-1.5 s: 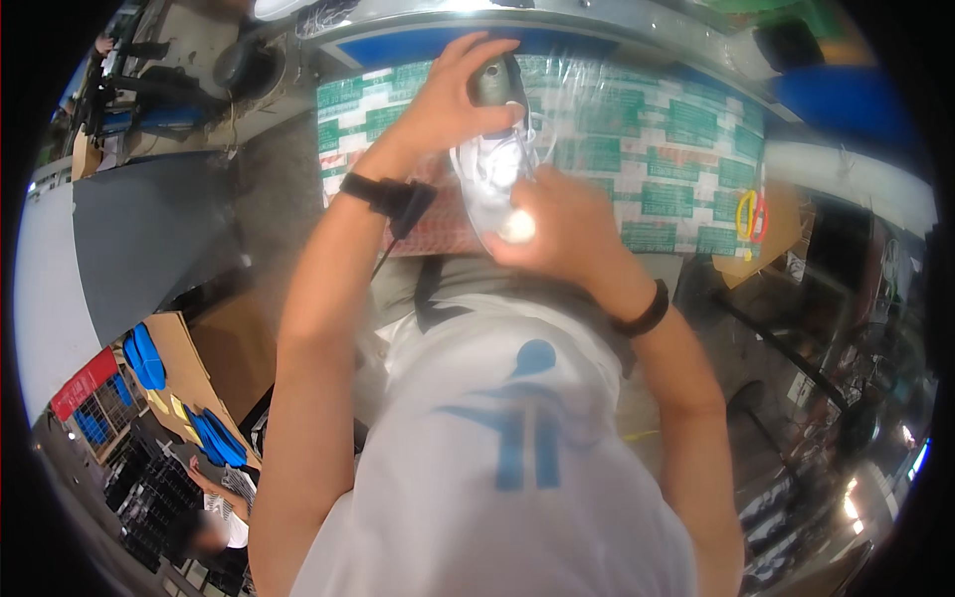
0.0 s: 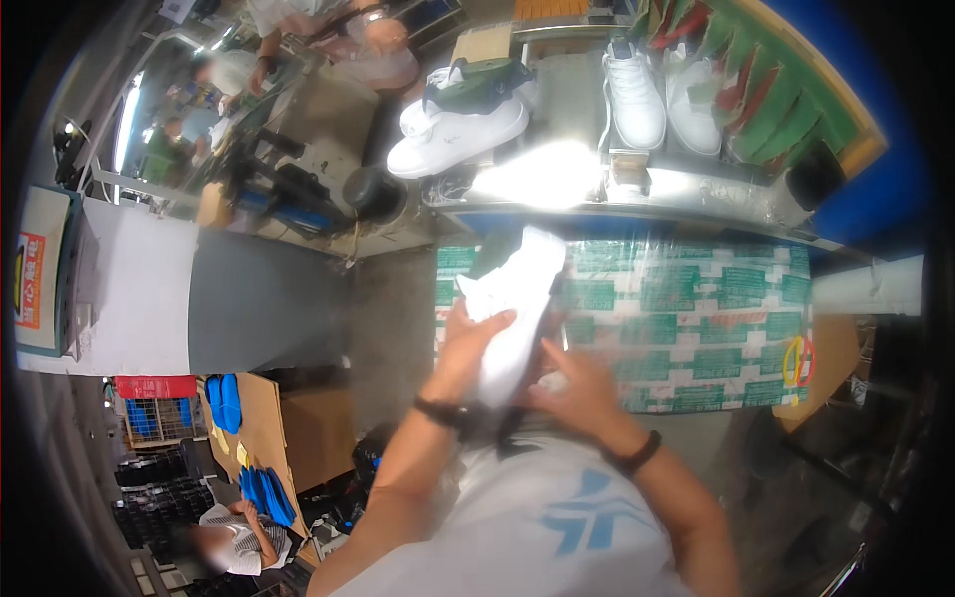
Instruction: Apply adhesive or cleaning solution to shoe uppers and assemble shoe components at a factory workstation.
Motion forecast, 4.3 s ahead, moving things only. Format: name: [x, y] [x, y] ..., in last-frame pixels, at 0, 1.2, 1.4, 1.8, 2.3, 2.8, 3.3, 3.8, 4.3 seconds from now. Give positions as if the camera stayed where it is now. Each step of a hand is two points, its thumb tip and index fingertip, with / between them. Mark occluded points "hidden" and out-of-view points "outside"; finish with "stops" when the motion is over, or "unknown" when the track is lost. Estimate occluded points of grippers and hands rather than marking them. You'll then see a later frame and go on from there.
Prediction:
white-handled lacing hook: [549, 382] [636, 355] [631, 358] [633, 361] [626, 360] [635, 351] [572, 408] [553, 384] [575, 413]
white sneaker on green last: [510, 306] [469, 165] [461, 107] [458, 108] [458, 108] [458, 108] hidden hidden hidden
white sneaker on green last: [634, 97] [634, 97] [634, 97] [634, 97] [619, 72] [555, 298] [563, 337] [569, 319] [572, 331]
left hand: [509, 311]/[498, 288] [467, 174]/[451, 136] [443, 120]/[428, 90] [635, 100]/[600, 90] [613, 47]/[616, 58] [561, 308]/[531, 266] [519, 290]/[515, 268] [571, 285]/[573, 226] [578, 285]/[572, 231]
right hand: [536, 389]/[552, 338] [620, 358]/[638, 339] [613, 358]/[632, 340] [612, 361]/[633, 341] [608, 362]/[630, 344] [616, 354]/[636, 330] [557, 405]/[584, 331] [533, 393]/[555, 325] [550, 426]/[561, 365]

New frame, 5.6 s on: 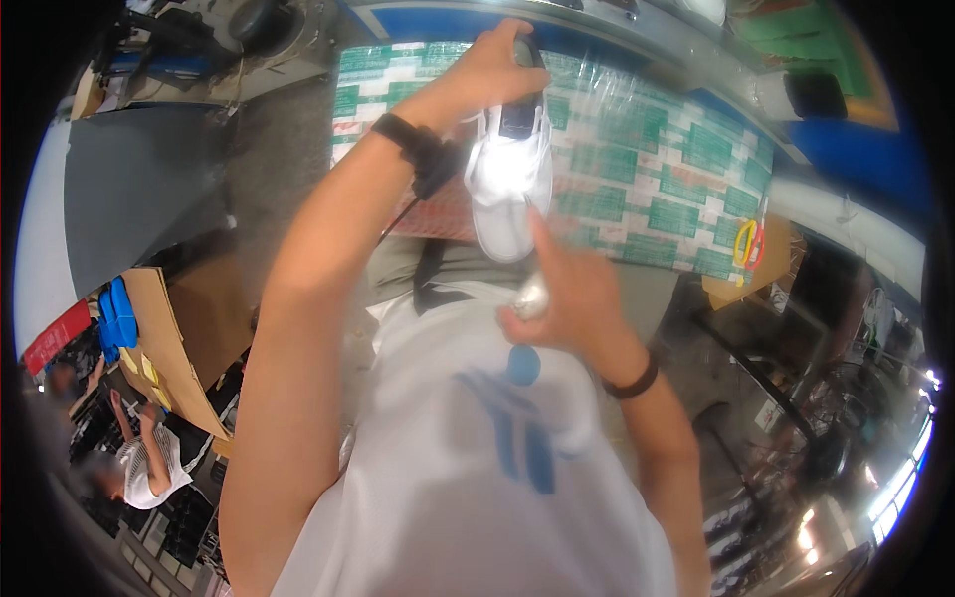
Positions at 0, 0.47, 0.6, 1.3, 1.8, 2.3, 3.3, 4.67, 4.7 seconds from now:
white-handled lacing hook: [530, 297] [482, 233] [514, 294] [521, 266] [519, 255] [525, 257] [492, 190] [568, 192] [568, 189]
white sneaker on green last: [510, 157] [513, 152] [509, 155] [507, 158] [509, 155] [511, 156] [451, 125] hidden hidden
left hand: [540, 75]/[524, 28] [549, 78]/[527, 33] [541, 78]/[524, 31] [538, 77]/[527, 34] [537, 78]/[526, 31] [541, 77]/[529, 29] [429, 110]/[402, 87] outside outside
right hand: [499, 303]/[527, 207] [460, 253]/[489, 230] [485, 295]/[513, 273] [491, 276]/[523, 253] [493, 263]/[529, 244] [498, 260]/[535, 243] [468, 198]/[503, 131] [548, 196]/[571, 172] [549, 195]/[572, 172]

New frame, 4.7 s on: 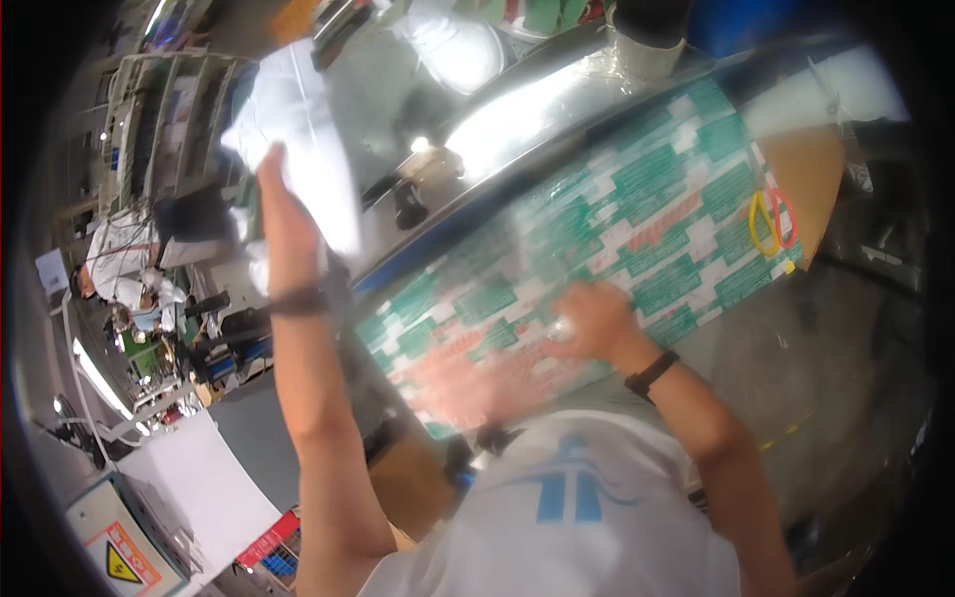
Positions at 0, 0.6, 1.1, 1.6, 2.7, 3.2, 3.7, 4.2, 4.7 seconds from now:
white-handled lacing hook: [561, 325] [608, 315] [511, 397] [495, 386] [540, 410] [560, 412] [586, 423] [557, 408] [542, 446]
white sneaker on green last: [301, 142] [485, 354] [471, 378] [467, 362] [489, 354] [492, 377] [498, 378] stops
left hand: [277, 156]/[294, 140] [509, 348]/[460, 319] [453, 337]/[459, 334] [436, 297]/[413, 250] [463, 261]/[450, 232] [462, 291]/[462, 269] [468, 289]/[463, 271] [470, 289]/[462, 271] [474, 282]/[464, 266]
right hand: [549, 343]/[554, 309] [590, 300]/[592, 260] [505, 401]/[473, 350] [489, 386]/[465, 335] [535, 418]/[499, 361] [561, 428]/[525, 367] [579, 440]/[548, 381] [547, 423]/[517, 369] [541, 447]/[499, 397]

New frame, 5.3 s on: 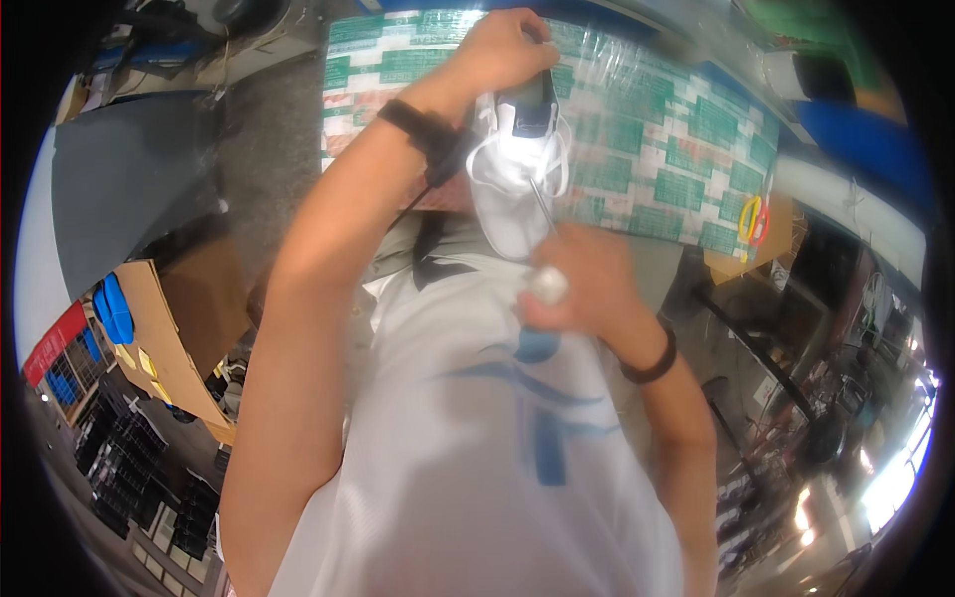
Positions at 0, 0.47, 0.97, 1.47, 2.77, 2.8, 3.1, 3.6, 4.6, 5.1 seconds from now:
white-handled lacing hook: [548, 284] [549, 287] [549, 284] [563, 208] [596, 162] [594, 160] [592, 159] [600, 164] [529, 192] [467, 241]
white sneaker on green last: [518, 152] [515, 152] [515, 154] [504, 141] outside stops
white sneaker on green last: outside outside outside outside outside outside outside outside [559, 113] [562, 126]
left hand: [549, 55]/[542, 41] [547, 56]/[542, 40] [542, 58]/[540, 43] [522, 47]/[518, 16] outside outside outside outside [567, 29]/outside [598, 73]/[588, 16]
right hand: [518, 292]/[543, 265] [521, 294]/[548, 270] [521, 290]/[555, 268] [535, 216]/[554, 188] [577, 162]/[605, 146] [578, 161]/[606, 144] [577, 153]/[608, 153] [583, 156]/[613, 140] [505, 192]/[550, 110] [456, 247]/[467, 172]

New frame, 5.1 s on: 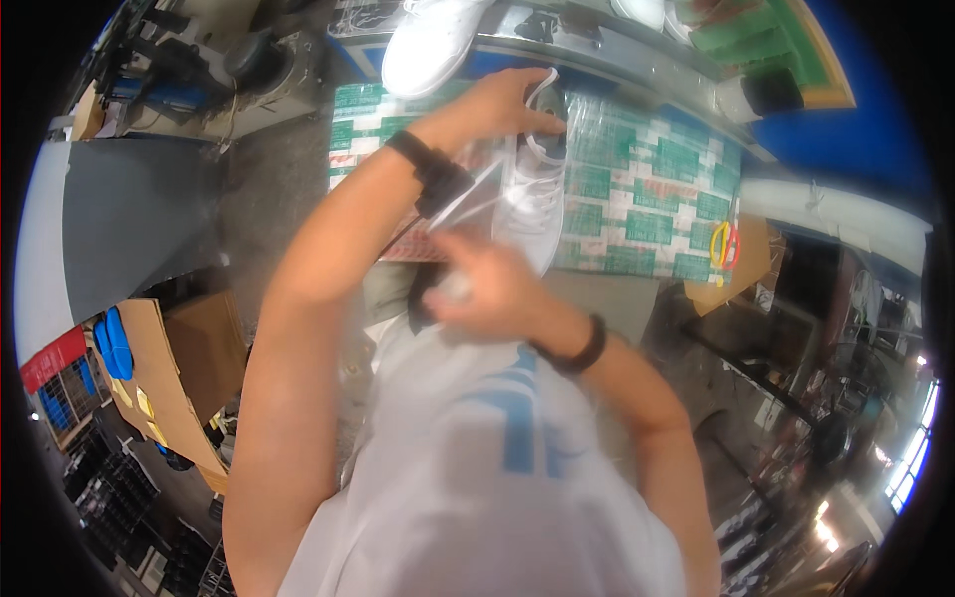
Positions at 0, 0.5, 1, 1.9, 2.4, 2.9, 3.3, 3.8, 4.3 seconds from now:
white-handled lacing hook: [454, 285] [567, 237] [580, 261] [584, 326] [589, 254] [573, 287] [579, 283] [595, 253] [607, 315]
white sneaker on green last: [533, 179] [526, 186] [535, 197] [536, 200] [533, 198] [534, 197] [535, 197] [543, 199] [533, 201]
left hand: [559, 127]/[548, 75] [546, 164]/[538, 80] [558, 190]/[571, 99] [562, 182]/[572, 95] [555, 186]/[562, 97] [551, 179]/[564, 96] [537, 180]/[535, 142] [635, 104]/[653, 85] [556, 176]/[583, 132]
right hand: [444, 290]/[451, 225] [539, 242]/[565, 173] [553, 272]/[582, 200] [554, 341]/[580, 258] [563, 259]/[583, 199] [549, 297]/[580, 223] [547, 289]/[584, 219] [568, 257]/[593, 196] [583, 320]/[606, 269]

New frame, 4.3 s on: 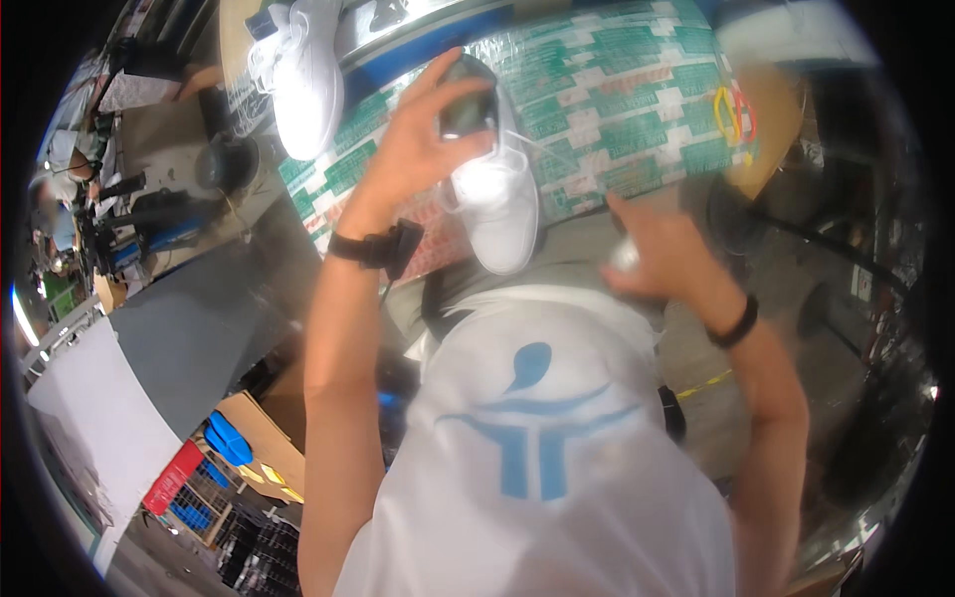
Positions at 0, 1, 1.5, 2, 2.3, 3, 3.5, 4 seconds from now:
white-handled lacing hook: [624, 255] [499, 244] [536, 283] [544, 292] [542, 251] [553, 119] [560, 132] [561, 140]
white sneaker on green last: [303, 78] [303, 78] [303, 78] [303, 78] [303, 78] [302, 42] outside outside
left hand: [492, 140]/[492, 81] [495, 138]/[499, 79] [493, 138]/[494, 80] [491, 139]/[496, 79] [491, 138]/[496, 77] [338, 54]/[295, 53] [254, 5]/[240, 2] [366, 69]/[326, 31]
right hand: [598, 271]/[603, 206] [480, 260]/[470, 174] [510, 298]/[519, 261] [515, 304]/[534, 276] [517, 265]/[537, 239] [540, 124]/[552, 100] [543, 140]/[556, 116] [542, 144]/[556, 121]

